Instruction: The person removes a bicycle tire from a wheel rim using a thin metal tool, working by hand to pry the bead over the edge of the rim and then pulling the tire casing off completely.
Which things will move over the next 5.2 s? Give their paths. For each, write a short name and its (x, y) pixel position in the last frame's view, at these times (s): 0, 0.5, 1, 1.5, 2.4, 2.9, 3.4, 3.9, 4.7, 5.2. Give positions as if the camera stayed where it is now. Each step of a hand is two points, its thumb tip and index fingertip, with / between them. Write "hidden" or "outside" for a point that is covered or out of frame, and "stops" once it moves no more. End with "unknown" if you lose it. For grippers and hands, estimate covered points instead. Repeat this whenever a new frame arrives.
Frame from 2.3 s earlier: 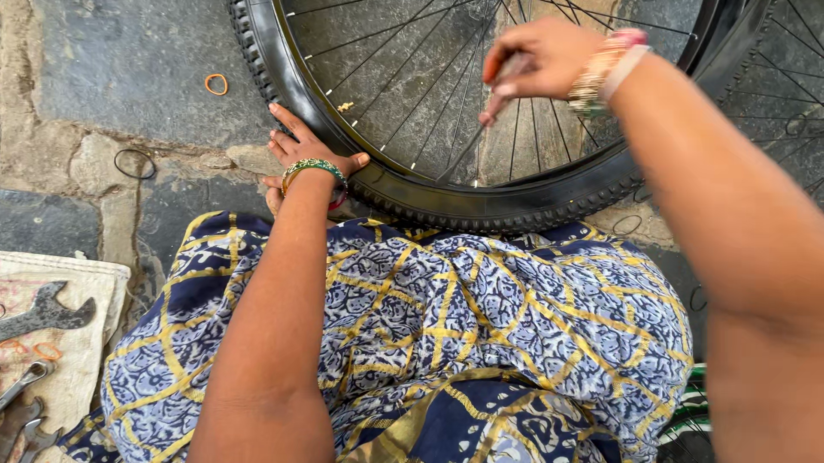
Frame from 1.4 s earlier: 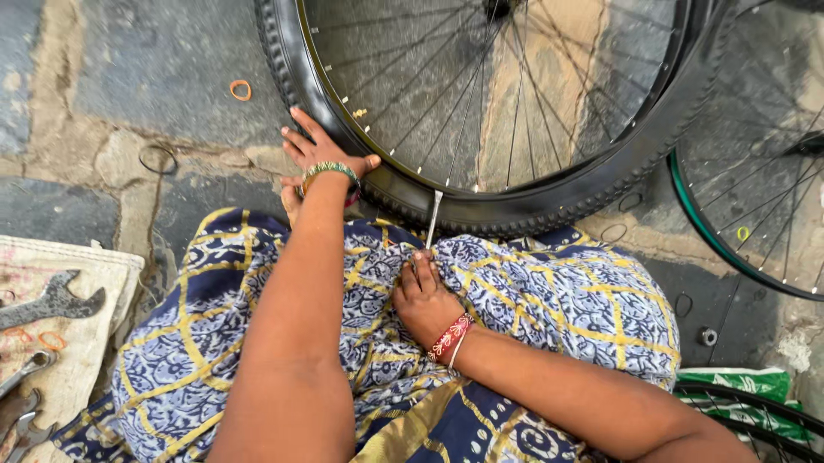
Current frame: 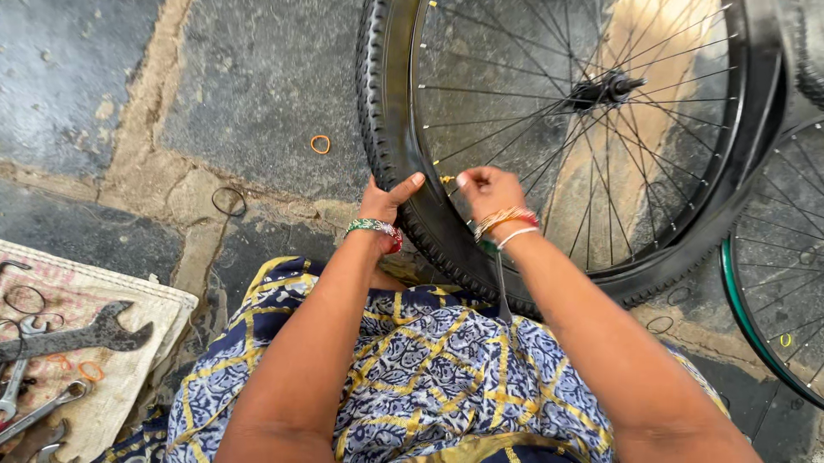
bicycle wheel with black knobby tire: (586, 96) (590, 107) (599, 105) (599, 105) (593, 106) (593, 104) (593, 110) (589, 109) (589, 116) (583, 116)
flat screwdriver with reddish handle: (498, 264) (498, 264) (498, 264) (520, 244) (572, 198) (511, 162) (402, 260) (477, 274) (542, 206) (504, 190)
left hand: (420, 178)/(382, 172) (413, 181)/(398, 166) (413, 184)/(397, 164) (414, 172)/(385, 161) (413, 176)/(399, 161) (415, 174)/(398, 157) (413, 178)/(395, 160) (414, 174)/(393, 157) (408, 172)/(389, 155) (406, 170)/(385, 154)
right hand: (458, 177)/(461, 183) (440, 184)/(439, 178) (442, 183)/(440, 173) (444, 225)/(450, 215) (626, 153)/(613, 159) (558, 114)/(561, 120) (367, 305)/(372, 294) (498, 325)/(493, 326) (588, 201)/(592, 194) (514, 187)/(519, 179)

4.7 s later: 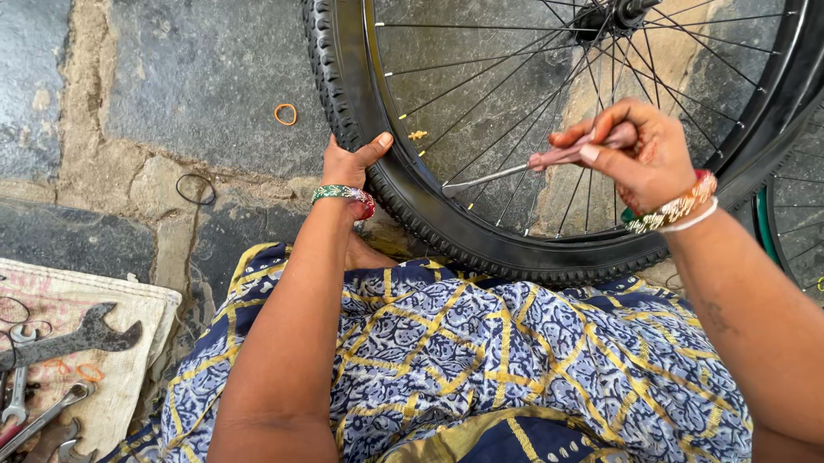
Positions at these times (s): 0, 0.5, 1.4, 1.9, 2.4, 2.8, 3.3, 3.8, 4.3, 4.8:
bicycle wheel with black knobby tire: (586, 51) (576, 51) (593, 57) (602, 57) (609, 71) (586, 59) (584, 58) (585, 48) (584, 50) (589, 55)
flat screwdriver with reddish handle: (536, 163) (492, 151) (407, 226) (487, 282) hidden hidden hidden (508, 133) (459, 155) (417, 242)
left hand: (389, 140)/(367, 123) (386, 138)/(363, 122) (368, 123)/(348, 130) (407, 153)/(366, 142) (392, 151)/(368, 135) (396, 162)/(376, 148) (392, 158)/(381, 135) (392, 157)/(381, 136) (388, 155)/(377, 134) (389, 153)/(376, 129)
right hand: (588, 152)/(592, 143) (503, 144)/(508, 135) (379, 283)/(372, 262) (547, 312)/(536, 317) (515, 224)/(508, 210) (486, 246)/(500, 235) (534, 194)/(540, 182) (599, 45)/(582, 52) (464, 137)/(463, 121) (410, 323)/(401, 311)

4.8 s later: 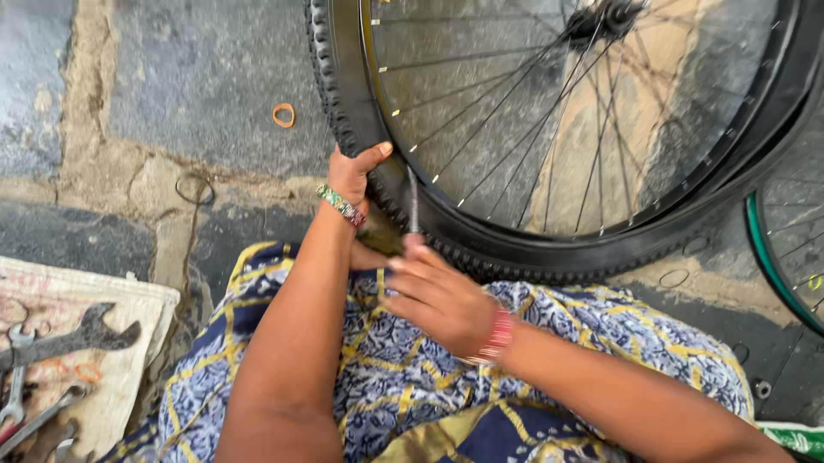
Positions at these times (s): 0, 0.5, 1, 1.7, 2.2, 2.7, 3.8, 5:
bicycle wheel with black knobby tire: (579, 51) (582, 45) (614, 42) (673, 109) (584, 59) (589, 60) (588, 49) (587, 45)
flat screwdriver with reddish handle: (413, 238) (405, 243) (408, 299) (786, 241) (515, 200) (488, 221) (521, 171) (465, 199)
left hand: (386, 151)/(374, 128) (383, 138)/(369, 116) (374, 124)/(334, 112) (504, 397)/(493, 366) (397, 204)/(357, 185) (406, 188)/(371, 167) (406, 173)/(381, 164) (407, 176)/(393, 161)
right hand: (406, 316)/(398, 304) (409, 304)/(428, 256) (419, 342)/(411, 302) (721, 265)/(707, 246) (524, 229)/(508, 212) (493, 243)/(485, 234) (551, 184)/(524, 163) (458, 214)/(447, 204)

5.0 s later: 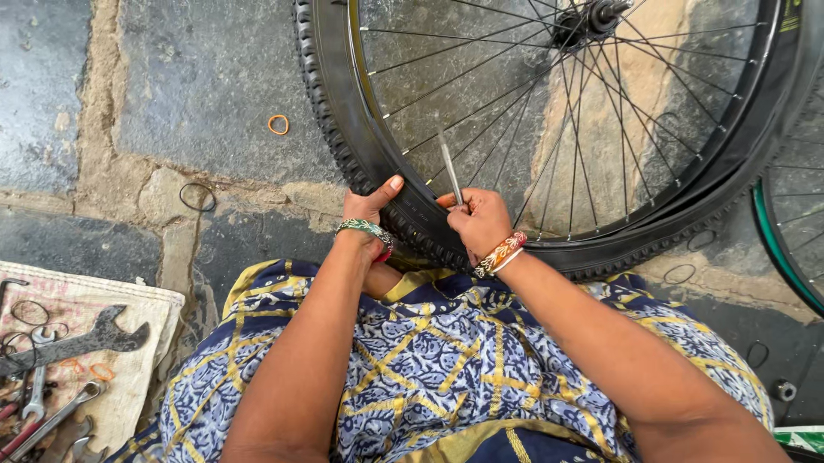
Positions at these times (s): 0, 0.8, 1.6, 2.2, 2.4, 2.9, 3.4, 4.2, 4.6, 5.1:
bicycle wheel with black knobby tire: (566, 51) (572, 54) (566, 61) (572, 64) (564, 63) (559, 62) (563, 72) (563, 67) (560, 75) (553, 69)
flat screwdriver with reddish handle: (458, 199) (475, 197) (524, 172) (478, 152) (478, 130) (410, 257) (500, 265) (500, 167) (440, 284) (431, 280)
left hand: (401, 180)/(388, 165) (403, 182)/(392, 166) (402, 183)/(390, 164) (402, 181)/(391, 163) (399, 181)/(389, 164) (397, 185)/(383, 166) (399, 183)/(385, 164) (389, 170)/(381, 157) (388, 169)/(377, 157) (396, 192)/(372, 179)
right hand: (453, 214)/(442, 205) (469, 217)/(471, 198) (541, 190)/(533, 172) (504, 129)/(495, 133) (493, 117)/(506, 82) (390, 302)/(392, 289) (534, 310)/(529, 296) (519, 146)/(514, 133) (423, 337)/(416, 323) (395, 337)/(392, 322)

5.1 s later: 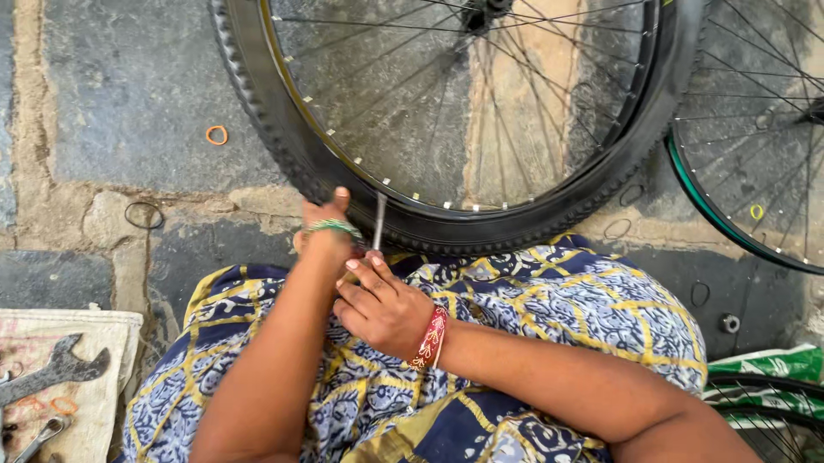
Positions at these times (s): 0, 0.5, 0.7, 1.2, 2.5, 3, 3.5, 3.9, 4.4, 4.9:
bicycle wheel with black knobby tire: (466, 39) (474, 30) (463, 29) (474, 28) (476, 18) (454, 42) (447, 59) (458, 66) (447, 71) (441, 70)
flat screwdriver with reddish handle: (376, 253) (414, 230) (453, 149) (440, 110) (346, 308) (588, 288) (633, 135) (601, 126) (601, 182) (628, 183)
left hand: (340, 181)/(316, 173) (338, 165)/(321, 175) (349, 167)/(334, 160) (336, 168)/(323, 153) (307, 139)/(284, 127) (462, 185)/(450, 141) (528, 243)/(516, 194) (535, 213)/(506, 209) (538, 211)/(506, 201) (544, 220)/(516, 203)
right hand: (349, 314)/(344, 300) (435, 287)/(429, 284) (490, 149)/(493, 145) (481, 91)/(482, 80) (362, 376)/(353, 366) (664, 297)/(671, 291) (674, 105)/(670, 86) (614, 93)/(598, 77) (609, 200)/(600, 194) (662, 191)/(657, 183)

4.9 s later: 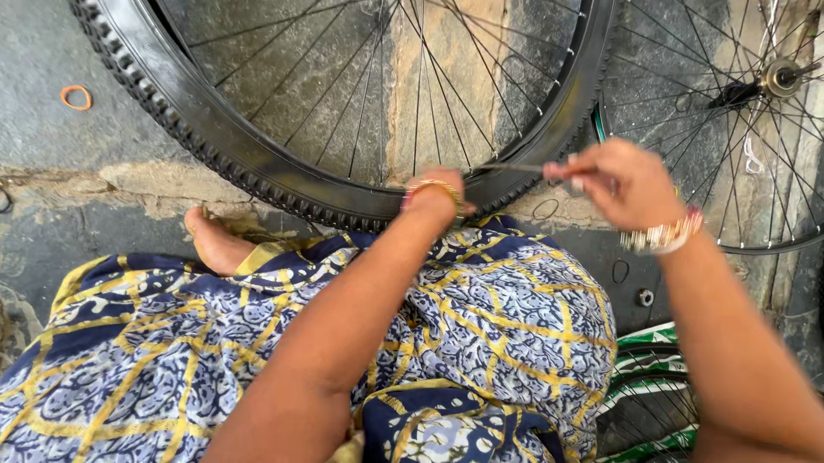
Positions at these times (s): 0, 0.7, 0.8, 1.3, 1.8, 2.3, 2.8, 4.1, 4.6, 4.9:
bicycle wheel with black knobby tire: (367, 39) (372, 43) (370, 45) (373, 47) (374, 30) (372, 29) (378, 38) (375, 43) (372, 23) (362, 25)
flat screwdriver with reddish handle: (547, 170) (516, 123) (534, 139) (540, 221) (561, 196) (570, 175) (511, 136) (514, 206) (509, 209) (592, 197)
left hand: (471, 204)/(445, 186) (479, 191)/(471, 172) (478, 192)/(470, 176) (471, 194)/(451, 153) (428, 238)/(439, 179) (445, 215)/(445, 176) (447, 210)/(448, 189) (451, 209)/(455, 169) (439, 209)/(453, 185) (434, 209)/(448, 183)
right hand: (577, 179)/(572, 171) (517, 116)/(514, 101) (536, 143)/(539, 133) (552, 253)/(535, 232) (583, 219)/(561, 207) (597, 182)/(573, 171) (514, 132)/(517, 123) (532, 233)/(508, 196) (523, 237)/(507, 208) (592, 228)/(583, 201)

